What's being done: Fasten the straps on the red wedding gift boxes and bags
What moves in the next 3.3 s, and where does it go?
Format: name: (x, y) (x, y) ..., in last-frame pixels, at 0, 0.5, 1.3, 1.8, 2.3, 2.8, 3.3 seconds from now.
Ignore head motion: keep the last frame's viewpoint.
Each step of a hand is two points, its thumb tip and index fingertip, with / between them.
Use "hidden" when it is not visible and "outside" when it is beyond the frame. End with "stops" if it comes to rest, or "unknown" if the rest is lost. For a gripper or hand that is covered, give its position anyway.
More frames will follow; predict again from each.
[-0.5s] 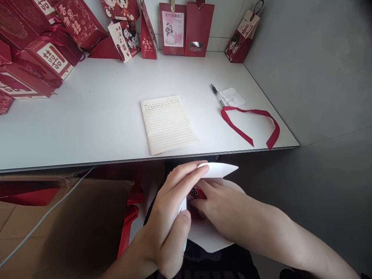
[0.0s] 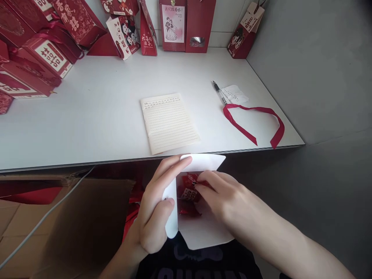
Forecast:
red cardboard gift box: (195, 201) (196, 195) (202, 212) (205, 205) (209, 197) (201, 143) (200, 144)
red snack packet: (192, 184) (206, 198) (211, 201) (211, 194) (211, 185) (194, 134) hidden
left hand: (175, 195)/(194, 161) (175, 199)/(196, 162) (159, 201)/(174, 155) unknown
right hand: (213, 192)/(205, 202) (235, 194)/(209, 192) (251, 233)/(233, 238) unknown

